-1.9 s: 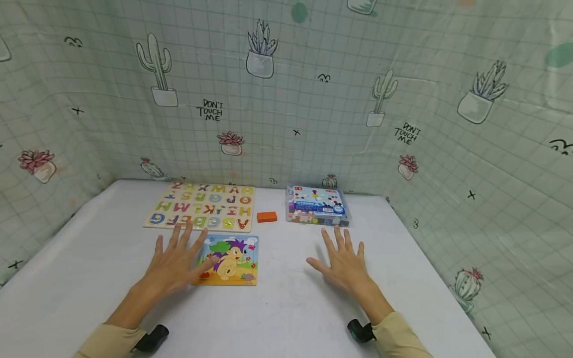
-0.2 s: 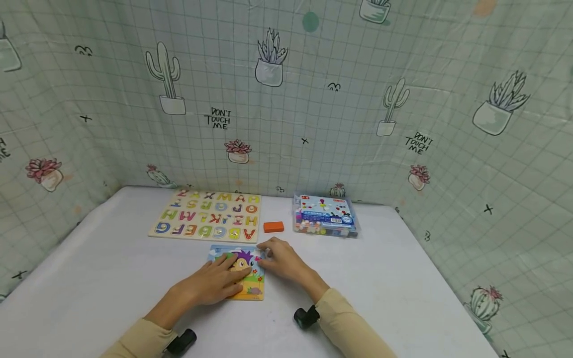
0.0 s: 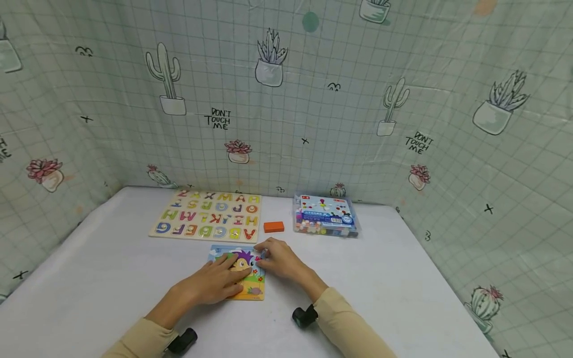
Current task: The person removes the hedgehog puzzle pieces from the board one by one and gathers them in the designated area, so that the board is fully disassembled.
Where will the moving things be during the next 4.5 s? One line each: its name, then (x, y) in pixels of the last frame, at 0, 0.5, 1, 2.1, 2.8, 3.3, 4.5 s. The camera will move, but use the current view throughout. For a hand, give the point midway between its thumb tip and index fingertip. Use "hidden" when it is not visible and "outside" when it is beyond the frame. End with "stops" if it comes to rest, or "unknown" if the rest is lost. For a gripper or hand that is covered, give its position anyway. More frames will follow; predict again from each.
jigsaw piece with cloud and pink butterfly: (255, 256) (256, 255) (255, 255) (255, 255) (277, 257) (319, 259) (337, 262)
right hand: (259, 254) (258, 254) (256, 253) (257, 254) (281, 254) (323, 255) (342, 259)

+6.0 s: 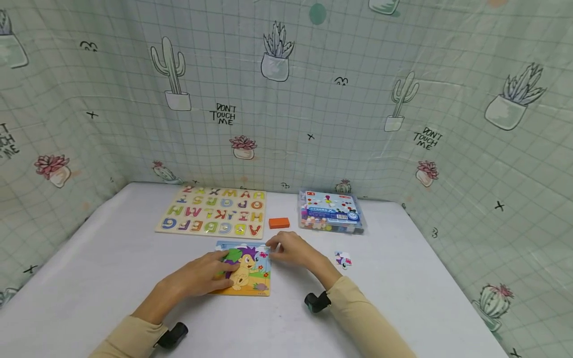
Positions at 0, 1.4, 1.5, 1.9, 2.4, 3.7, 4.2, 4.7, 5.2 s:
jigsaw piece with purple spikes and green leaves: (244, 250) (244, 249) (244, 250) (245, 249) (257, 248) (328, 257) stops
right hand: (270, 250) (255, 251) (255, 251) (255, 251) (271, 247) (336, 255) (337, 256) (324, 252) (285, 250)

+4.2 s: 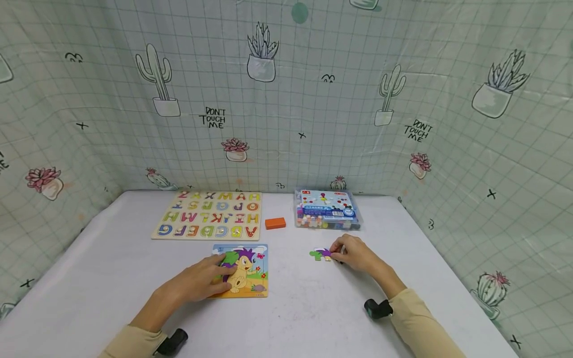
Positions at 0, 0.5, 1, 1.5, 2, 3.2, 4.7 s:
jigsaw piece with blue sky and green treetop: (222, 251) (222, 251) (222, 251) (222, 251) (222, 251) (220, 252) (288, 250)
left hand: (238, 278) (239, 277) (242, 284) (239, 287) (243, 288) stops
right hand: (333, 252) (320, 250) (281, 249) (241, 251) (230, 253) (227, 253) (294, 248)

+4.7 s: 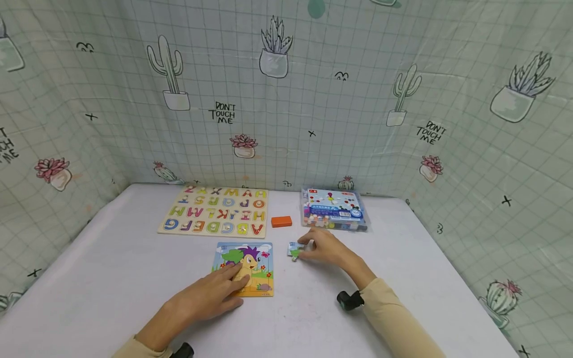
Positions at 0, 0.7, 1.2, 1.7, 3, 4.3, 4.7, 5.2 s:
jigsaw piece with hedgehog chin and red flower: (262, 268) (262, 268) (262, 268) (262, 268) (262, 268) (263, 267) (263, 266) (281, 263)
right hand: (300, 248) (310, 251) (310, 249) (290, 254) (260, 264) (259, 264) (261, 263) (284, 261)

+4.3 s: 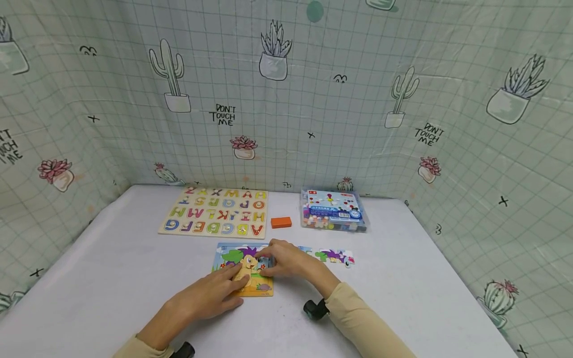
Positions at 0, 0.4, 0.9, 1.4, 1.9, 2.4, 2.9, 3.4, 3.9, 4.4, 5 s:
jigsaw piece with hedgehog chin and red flower: (262, 267) (262, 266) (281, 263) (331, 271) (349, 278) stops
right hand: (259, 264) (261, 263) (283, 262) (333, 269) (351, 274) (348, 270) (347, 266) stops

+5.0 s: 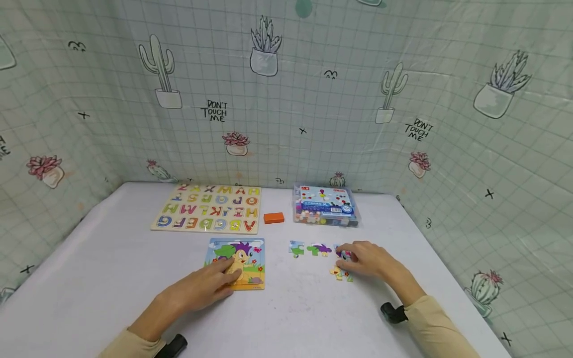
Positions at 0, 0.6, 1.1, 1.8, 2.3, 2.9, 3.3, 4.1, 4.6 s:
jigsaw piece with tan hedgehog body: (237, 264) (237, 264) (237, 264) (232, 264) (233, 263) (234, 263) (244, 262) (306, 271) (322, 270)
right hand: (337, 256) (289, 254) (248, 256) (234, 259) (234, 260) (235, 261) (248, 257) (308, 267) (323, 267)

